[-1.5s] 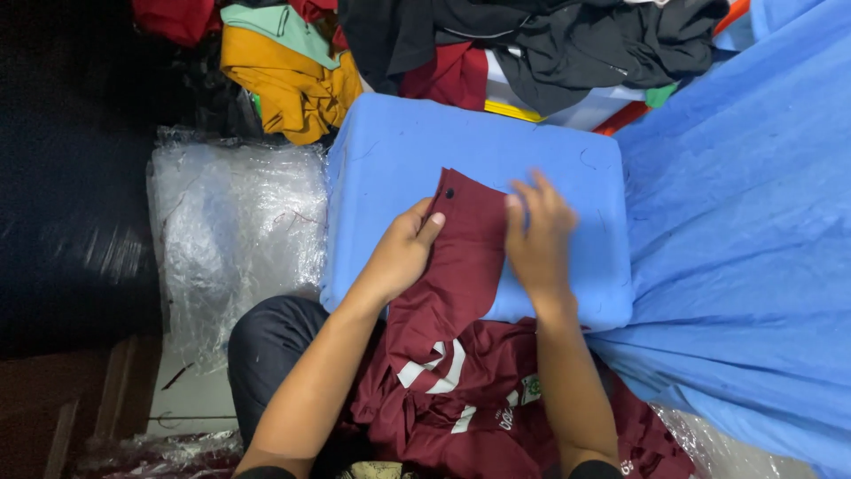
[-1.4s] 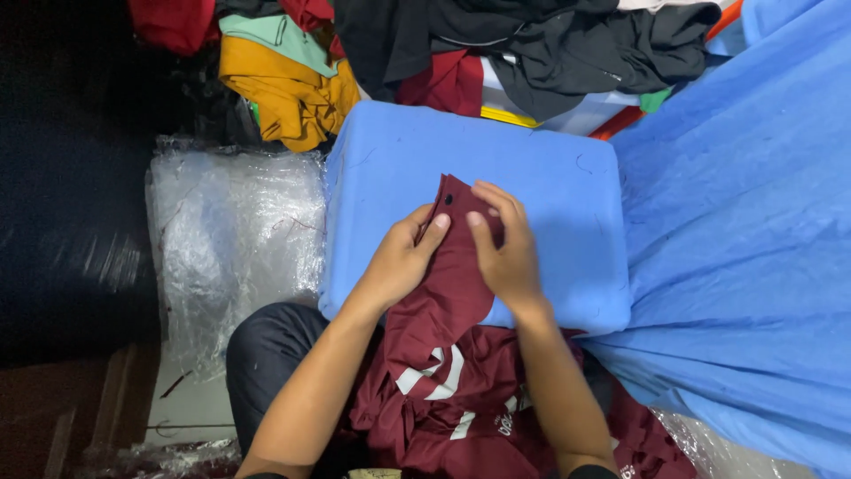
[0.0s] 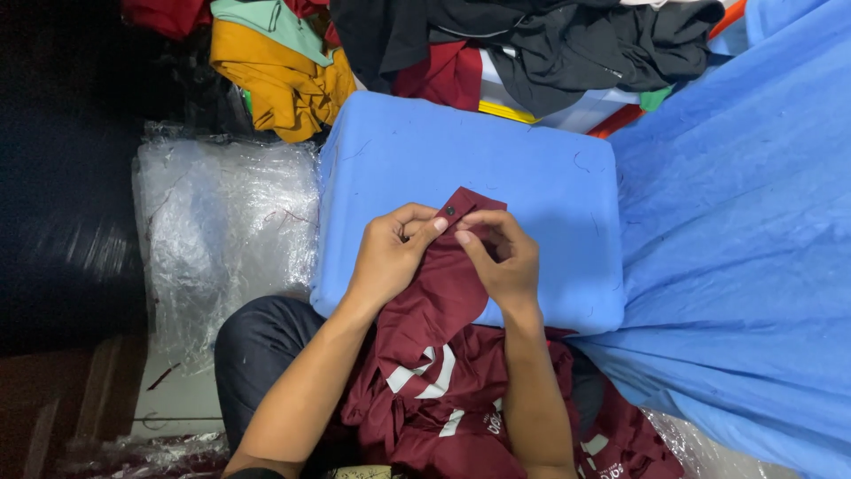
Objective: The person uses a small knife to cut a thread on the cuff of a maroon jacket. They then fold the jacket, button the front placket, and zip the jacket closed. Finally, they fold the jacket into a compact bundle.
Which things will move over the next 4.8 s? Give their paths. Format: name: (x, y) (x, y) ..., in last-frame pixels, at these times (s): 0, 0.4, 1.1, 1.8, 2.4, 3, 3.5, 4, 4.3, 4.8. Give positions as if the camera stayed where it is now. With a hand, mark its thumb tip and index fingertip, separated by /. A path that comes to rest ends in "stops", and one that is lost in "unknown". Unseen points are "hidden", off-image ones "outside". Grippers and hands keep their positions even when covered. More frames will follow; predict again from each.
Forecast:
left hand: (442, 226)/(448, 222) (437, 225)/(442, 225) (445, 226)/(461, 215) (440, 234)/(465, 225) (453, 251)/(470, 234) (456, 246)/(461, 232) (449, 241)/(469, 233) (442, 242)/(471, 239) (441, 242)/(467, 245) (459, 249)/(469, 252)
right hand: (459, 231)/(466, 220) (470, 222)/(472, 224) (471, 226)/(473, 230) (479, 228)/(478, 231) (472, 234)/(467, 229) (474, 238)/(482, 228) (491, 231)/(474, 239) (486, 235)/(487, 229) (476, 235)/(471, 234) (475, 242)/(464, 241)

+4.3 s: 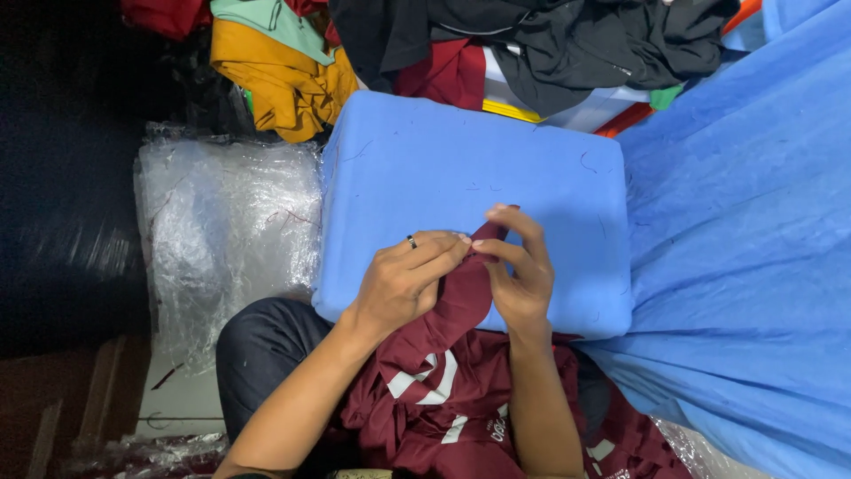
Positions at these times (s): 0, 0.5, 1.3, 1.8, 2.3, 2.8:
maroon jacket: (448, 370) (449, 369) (450, 386) (461, 455) (471, 427) (403, 407)
left hand: (443, 248)/(469, 251) (462, 255)/(472, 258) (457, 241)/(451, 222) (400, 242)/(407, 231) (374, 379)/(390, 368) (218, 293)/(215, 262)
right hand: (480, 240)/(474, 239) (478, 247)/(467, 247) (463, 223)/(481, 207) (565, 302)/(554, 300) (600, 390)/(597, 379) (510, 292)/(522, 254)

